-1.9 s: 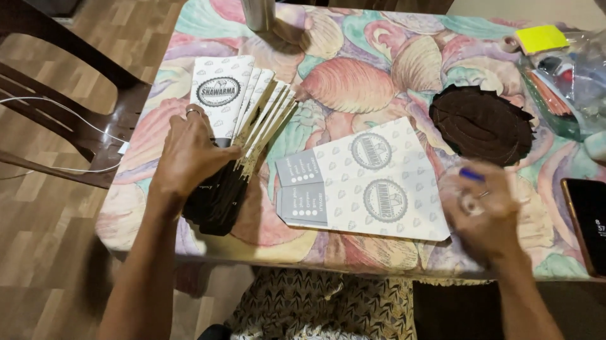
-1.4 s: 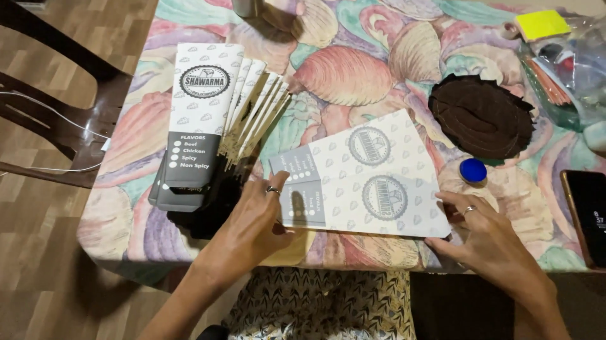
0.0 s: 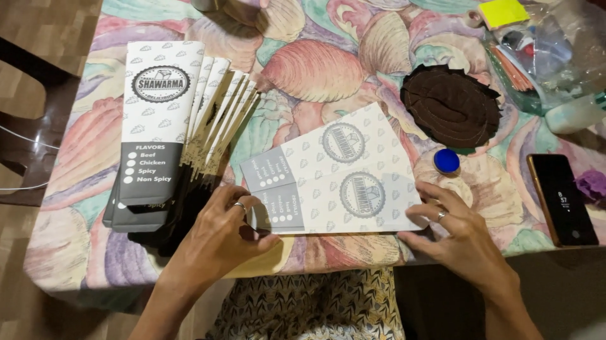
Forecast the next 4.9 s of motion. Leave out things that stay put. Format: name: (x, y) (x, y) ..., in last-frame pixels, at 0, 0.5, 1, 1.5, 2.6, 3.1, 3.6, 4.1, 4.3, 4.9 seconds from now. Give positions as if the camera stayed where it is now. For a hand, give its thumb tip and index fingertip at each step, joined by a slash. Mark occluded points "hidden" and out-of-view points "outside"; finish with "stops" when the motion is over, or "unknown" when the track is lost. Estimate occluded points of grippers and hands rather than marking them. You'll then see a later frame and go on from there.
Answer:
left hand: (274, 244)/(256, 212) (268, 242)/(254, 210) (267, 242)/(253, 217) (267, 242)/(254, 221) (270, 236)/(255, 220) (275, 232)/(263, 225) (267, 230)/(259, 228) (263, 223)/(257, 221) (264, 219)/(257, 220) (258, 211)/(250, 219)
right hand: (404, 240)/(407, 217) (356, 242)/(354, 219) (325, 238)/(327, 220) (323, 237)/(325, 221) (317, 235)/(320, 219) (316, 223)/(319, 219) (298, 231)/(303, 222) (305, 223)/(308, 218) (302, 221)/(307, 218) (300, 215)/(305, 213)

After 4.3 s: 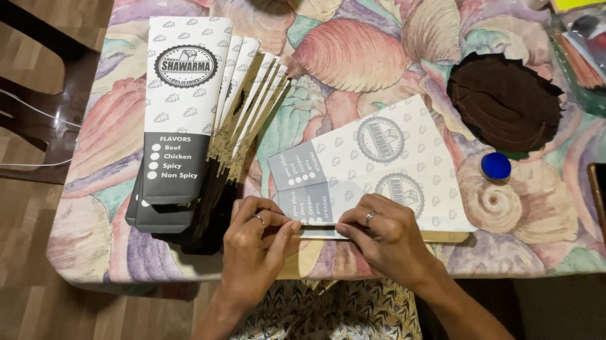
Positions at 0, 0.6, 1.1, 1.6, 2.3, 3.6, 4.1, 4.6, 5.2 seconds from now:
blue bottle cap: (495, 166) (495, 166) (495, 166) (495, 166) (495, 166) (503, 166) (471, 235) (483, 237) (342, 232)
left hand: (296, 223)/(288, 223) (290, 214)/(281, 222) (320, 263)/(313, 235) (344, 274)/(346, 227) (364, 300)/(386, 225) (365, 265)/(383, 226) (314, 238)/(379, 223) (319, 243)/(380, 222) (359, 275)/(325, 230)
right hand: (337, 227)/(343, 224) (335, 221)/(340, 219) (343, 226)/(355, 223) (372, 228)/(378, 225) (406, 229)/(415, 227) (482, 165)/(500, 167) (454, 253)/(460, 241) (467, 253)/(477, 241) (333, 258)/(336, 237)

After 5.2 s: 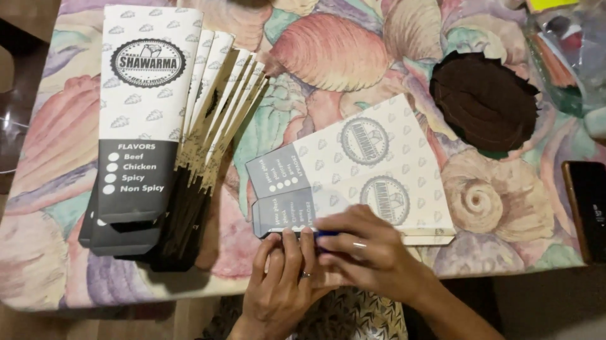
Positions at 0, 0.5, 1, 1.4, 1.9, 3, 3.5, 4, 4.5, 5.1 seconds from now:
printed shawarma paper wrapper: (356, 177) (355, 181) (362, 188) (364, 186) (365, 183) (365, 189) (434, 135) (367, 173) (365, 176) (360, 202)
blue bottle cap: (326, 236) (303, 242) (343, 248) (255, 238) (245, 224) (228, 227) stops
left hand: (344, 280)/(308, 234) (347, 309)/(311, 238) (355, 262)/(347, 244) (268, 252)/(261, 228) (264, 236)/(245, 218) (320, 243)/(318, 235) (355, 285)/(328, 246) (354, 263)/(329, 216) (361, 263)/(329, 216) (355, 258)/(327, 222)
right hand: (317, 263)/(320, 242) (304, 256)/(306, 208) (360, 259)/(359, 247) (357, 255)/(357, 244) (358, 256)/(357, 243) (353, 242)/(355, 234) (472, 176)/(477, 182) (345, 231)/(342, 219) (344, 119)/(348, 115) (347, 231)/(344, 215)

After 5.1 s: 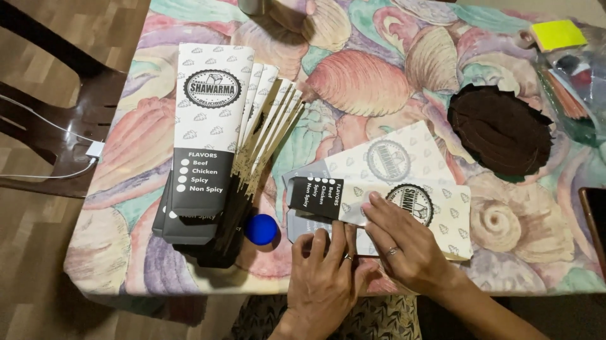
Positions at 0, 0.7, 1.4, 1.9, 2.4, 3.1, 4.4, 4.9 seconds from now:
blue bottle cap: (260, 229) (260, 229) (260, 229) (260, 229) (260, 229) (260, 229) (401, 191) (284, 192)
left hand: (376, 259)/(350, 226) (311, 227)/(318, 222) (320, 234)/(325, 217) (336, 236)/(337, 232) (345, 233)/(351, 226) (413, 299)/(389, 221) (380, 261)/(386, 233) (391, 297)/(389, 250)
right hand: (368, 236)/(366, 221) (387, 241)/(382, 233) (446, 258)/(444, 244) (452, 257)/(453, 249) (455, 255)/(458, 253) (443, 250)/(429, 244) (405, 209)/(383, 181) (286, 198)/(265, 182)

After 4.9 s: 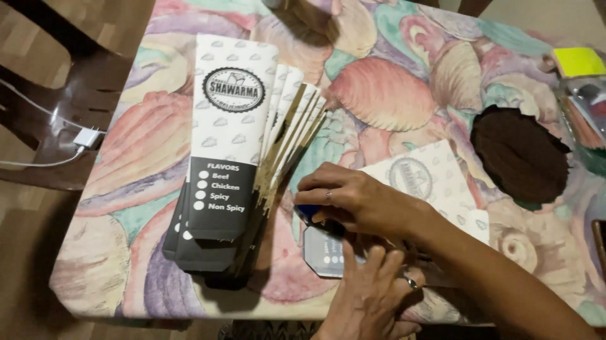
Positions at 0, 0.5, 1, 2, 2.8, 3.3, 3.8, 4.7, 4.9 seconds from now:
printed shawarma paper wrapper: (402, 232) (399, 229) (396, 231) (394, 229) (392, 227) (390, 229) (400, 227) (225, 118) (224, 134)
blue bottle cap: (307, 209) (420, 211) (473, 212) (448, 214) (511, 234) (500, 277) (324, 196) (523, 225) (535, 228)
left hand: (415, 328)/(415, 278) (422, 321)/(411, 260) (417, 329)/(410, 258) (417, 330)/(410, 256) (417, 297)/(402, 254) (368, 259)/(398, 242) (384, 273)/(381, 257) (207, 112)/(195, 79) (284, 159)/(219, 148)
right hand: (314, 218)/(292, 200) (421, 230)/(410, 203) (471, 228)/(465, 200) (442, 227)/(438, 203) (498, 244)/(500, 220) (478, 282)/(479, 257) (315, 204)/(299, 188) (505, 227)/(509, 204) (512, 231)/(517, 202)

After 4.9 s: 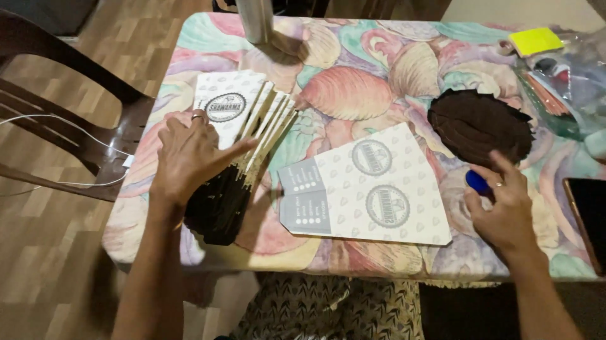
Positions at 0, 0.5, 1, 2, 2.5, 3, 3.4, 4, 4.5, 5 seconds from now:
left hand: (253, 142)/(212, 143) (275, 164)/(234, 105) (329, 239)/(331, 230) (341, 231)/(338, 224) (329, 235)/(335, 227) (332, 232)/(328, 231) (334, 235)/(331, 231) (329, 233)/(334, 227) (320, 229)/(325, 227) (301, 230)/(296, 222)
right hand: (469, 192)/(472, 167) (385, 242)/(390, 232) (388, 239)/(388, 230) (379, 235)/(381, 231) (376, 234)/(376, 227) (365, 237)/(369, 232) (364, 236)/(369, 233) (358, 230)/(366, 229) (344, 231)/(343, 228) (333, 238)/(335, 227)

